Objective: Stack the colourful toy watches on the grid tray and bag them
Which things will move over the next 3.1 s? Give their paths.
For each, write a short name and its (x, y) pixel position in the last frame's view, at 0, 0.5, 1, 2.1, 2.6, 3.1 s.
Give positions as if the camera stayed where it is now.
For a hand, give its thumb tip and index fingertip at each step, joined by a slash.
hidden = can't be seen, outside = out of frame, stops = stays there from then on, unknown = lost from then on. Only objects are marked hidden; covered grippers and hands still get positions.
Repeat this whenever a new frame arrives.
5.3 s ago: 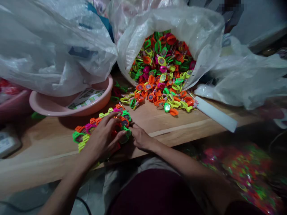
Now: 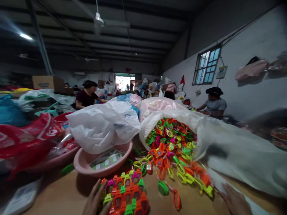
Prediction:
clear plastic bag: hidden hidden hidden (147, 159) (137, 183) (126, 183)

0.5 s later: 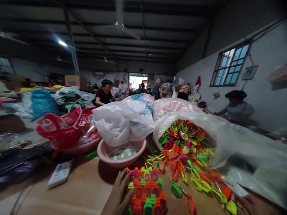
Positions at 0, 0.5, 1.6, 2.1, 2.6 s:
clear plastic bag: hidden hidden (165, 156) (155, 176) (145, 174)
left hand: (130, 187)/(131, 173) (131, 184)/(131, 170) (149, 159)/(147, 164) (147, 159)/(142, 166) (143, 150)/(148, 146)

